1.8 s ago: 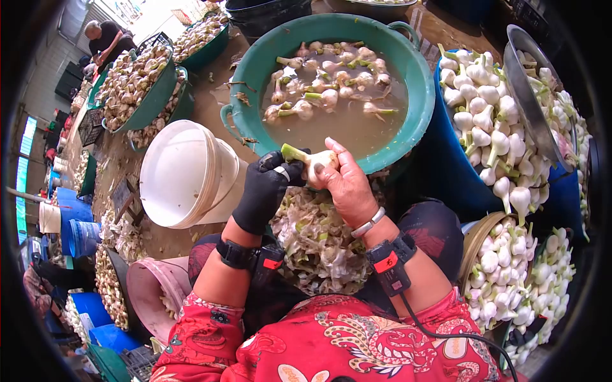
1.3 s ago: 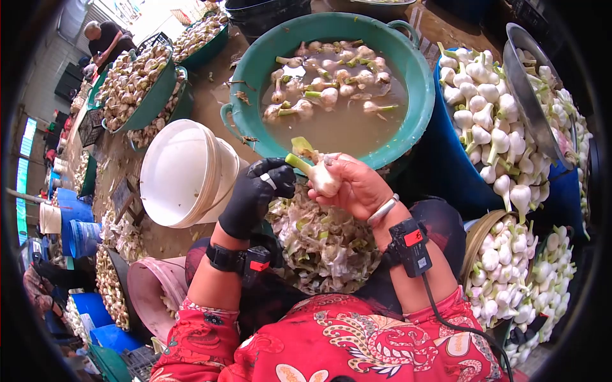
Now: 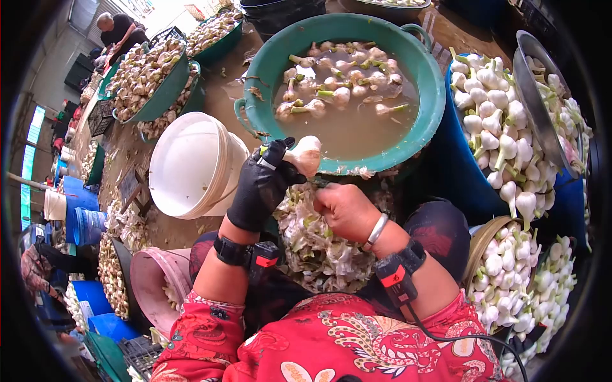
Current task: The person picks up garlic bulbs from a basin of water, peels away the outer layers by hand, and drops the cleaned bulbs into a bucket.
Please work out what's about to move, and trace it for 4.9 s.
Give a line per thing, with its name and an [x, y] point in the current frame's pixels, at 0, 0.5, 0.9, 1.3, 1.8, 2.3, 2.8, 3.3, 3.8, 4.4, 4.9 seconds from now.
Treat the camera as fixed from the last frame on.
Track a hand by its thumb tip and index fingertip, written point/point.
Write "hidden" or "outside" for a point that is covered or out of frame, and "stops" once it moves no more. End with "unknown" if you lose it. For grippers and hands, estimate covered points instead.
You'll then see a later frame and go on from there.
garlic bulb with green stem: [305, 156] [316, 147] [306, 145] hidden hidden hidden hidden hidden hidden hidden hidden
garlic bulb with green stem: [315, 108] [315, 108] [315, 108] [315, 108] [319, 107] [326, 148] [329, 151] [323, 178] [326, 168] [310, 153] [328, 162]
left hand: [292, 167]/[297, 146] [324, 187]/[316, 170] [286, 166]/[286, 148] [208, 131]/[210, 126] [302, 112]/[302, 102] [295, 141]/[308, 137] [305, 155]/[310, 143] [296, 158]/[305, 147] [304, 168]/[312, 149] [289, 154]/[294, 140] [318, 169]/[321, 153]
right hand: [327, 198]/[321, 197] [327, 157]/[334, 159] [359, 143]/[359, 148] [332, 190]/[326, 188] [343, 158]/[347, 149] [308, 174]/[323, 127] [315, 168]/[328, 137] [327, 160]/[313, 174] [331, 150]/[320, 151] [320, 197]/[318, 187] [334, 169]/[332, 166]

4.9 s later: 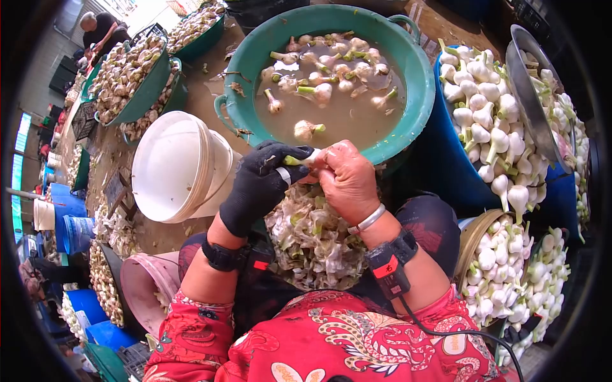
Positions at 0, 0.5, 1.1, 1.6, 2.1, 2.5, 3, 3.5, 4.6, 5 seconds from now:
garlic bulb with green stem: [314, 162] [287, 142] [288, 152] [292, 146] [287, 154] [302, 144] [306, 148] [289, 137] [303, 144] [210, 121]
left hand: [303, 169]/[306, 153] [269, 150]/[273, 130] [272, 153]/[274, 133] [277, 149]/[279, 128] [273, 148]/[279, 135] [286, 139]/[289, 128] [307, 175]/[308, 159] [257, 148]/[265, 134] [278, 155]/[282, 140] [193, 135]/[197, 124]
right hand: [321, 169]/[318, 166] [328, 194]/[329, 190] [319, 188]/[319, 185] [316, 166]/[317, 161] [313, 217]/[316, 210] [316, 153]/[322, 149] [329, 146]/[333, 151] [319, 151]/[319, 142] [324, 144]/[324, 131] [325, 170]/[316, 168]

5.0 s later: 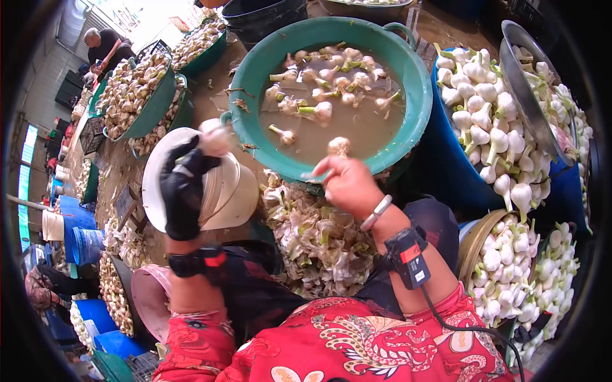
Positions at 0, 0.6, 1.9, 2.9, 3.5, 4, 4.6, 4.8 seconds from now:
garlic bulb with short stem: [338, 147] [353, 141] [318, 161] [315, 189] [259, 149] hidden hidden hidden
small garlic bulb with thin stem: [287, 137] [287, 137] [287, 137] [287, 137] [287, 137] [287, 137] [292, 137] [320, 154]
left hand: [200, 152]/[204, 141] [341, 154]/[347, 152] [292, 164]/[304, 154] [284, 179]/[291, 160] [238, 152]/[251, 159] [163, 156]/[162, 148] [286, 141]/[278, 136] [300, 161]/[303, 155]
right hand: [326, 181]/[318, 179] [372, 149]/[375, 143] [309, 179]/[318, 145] [324, 167]/[299, 176] [380, 130]/[365, 117] [327, 207]/[316, 200] [332, 181]/[327, 167] [322, 170]/[320, 131]

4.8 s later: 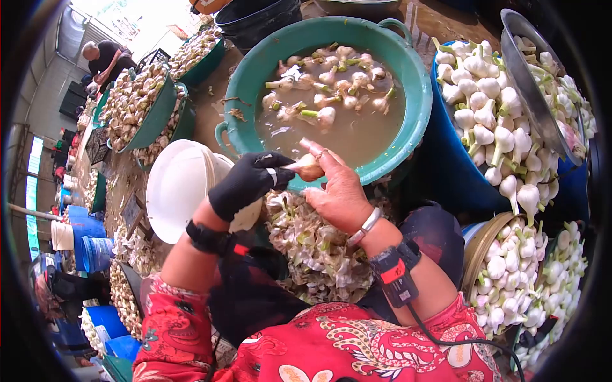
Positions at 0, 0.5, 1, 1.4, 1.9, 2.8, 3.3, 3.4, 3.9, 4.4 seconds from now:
small garlic bulb with thin stem: [309, 168] [296, 189] [298, 186] [296, 187] [296, 189] [290, 191] [281, 241] [277, 226] [251, 202] [275, 199]
left hand: [290, 174]/[295, 167] [275, 176]/[290, 174] [280, 179]/[288, 166] [278, 179]/[288, 166] [281, 182]/[291, 172] [280, 184]/[284, 174] [290, 220]/[286, 203] [267, 194]/[272, 170] [250, 188]/[256, 174] [269, 190]/[272, 174]
right hand: [312, 183]/[308, 143] [294, 193]/[298, 171] [294, 191]/[299, 168] [297, 184]/[299, 164] [306, 179]/[298, 171] [305, 188]/[297, 170] [293, 216]/[288, 238] [295, 205]/[284, 212] [281, 210]/[278, 207] [297, 198]/[296, 189]

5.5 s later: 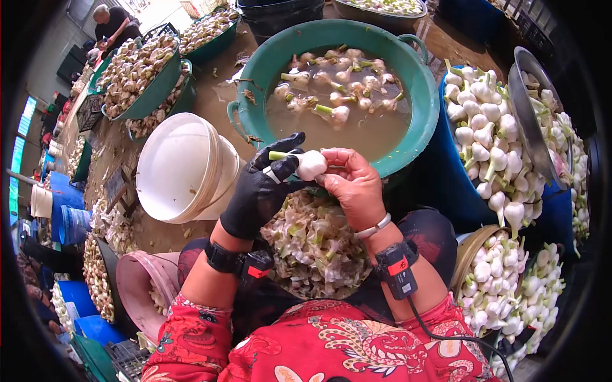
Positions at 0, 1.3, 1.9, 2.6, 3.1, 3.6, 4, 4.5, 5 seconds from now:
small garlic bulb with thin stem: [310, 165] [289, 166] [309, 185] hidden hidden hidden hidden hidden hidden
large garlic bulb with thick green stem: [339, 115] [339, 115] [339, 115] [339, 115] [342, 115] [357, 154] [336, 164] [345, 162] [325, 204]
left hand: [289, 160]/[298, 143] [274, 165]/[279, 150] [292, 185]/[296, 157] [208, 152]/[218, 131] [330, 121]/[334, 109] [308, 164]/[312, 163] [314, 147]/[324, 144] [325, 161]/[334, 155] [313, 175]/[319, 157]
right hand: [324, 173]/[323, 154] [311, 167]/[306, 168] [332, 170]/[333, 168] [341, 209]/[336, 206] [366, 156]/[366, 147] [346, 169]/[353, 136] [324, 183]/[339, 144] [344, 169]/[343, 145] [332, 182]/[314, 197]

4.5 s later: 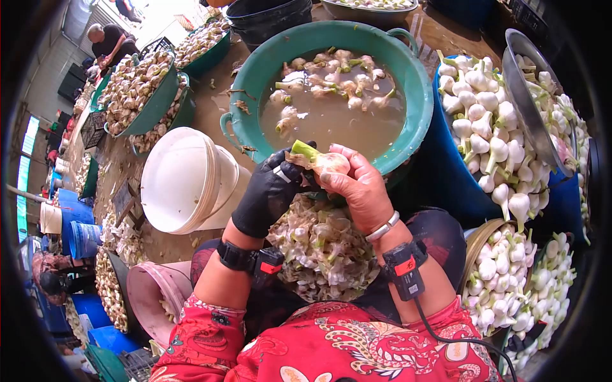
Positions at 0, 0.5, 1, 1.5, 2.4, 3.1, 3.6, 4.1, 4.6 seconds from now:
large garlic bulb with thick green stem: [331, 167] [314, 210] [306, 177] [315, 174] [193, 148] hidden hidden hidden hidden
garlic bulb with ragged skin: [288, 116] [288, 116] [288, 116] [288, 116] [288, 116] [289, 122] [307, 174] [320, 174] [312, 173]
left hand: [308, 168]/[318, 161] [301, 182]/[307, 163] [284, 170]/[291, 159] [296, 183]/[302, 162] [174, 164]/[178, 145] [288, 138]/[291, 134] [285, 173]/[294, 155] [288, 169]/[298, 154] [290, 172]/[298, 152]
right hand: [328, 174]/[329, 150] [317, 189]/[301, 204] [331, 176]/[325, 176] [326, 186]/[326, 177] [324, 224]/[326, 220] [333, 182]/[335, 170] [309, 190]/[308, 149] [307, 189]/[317, 142] [322, 157]/[316, 150]

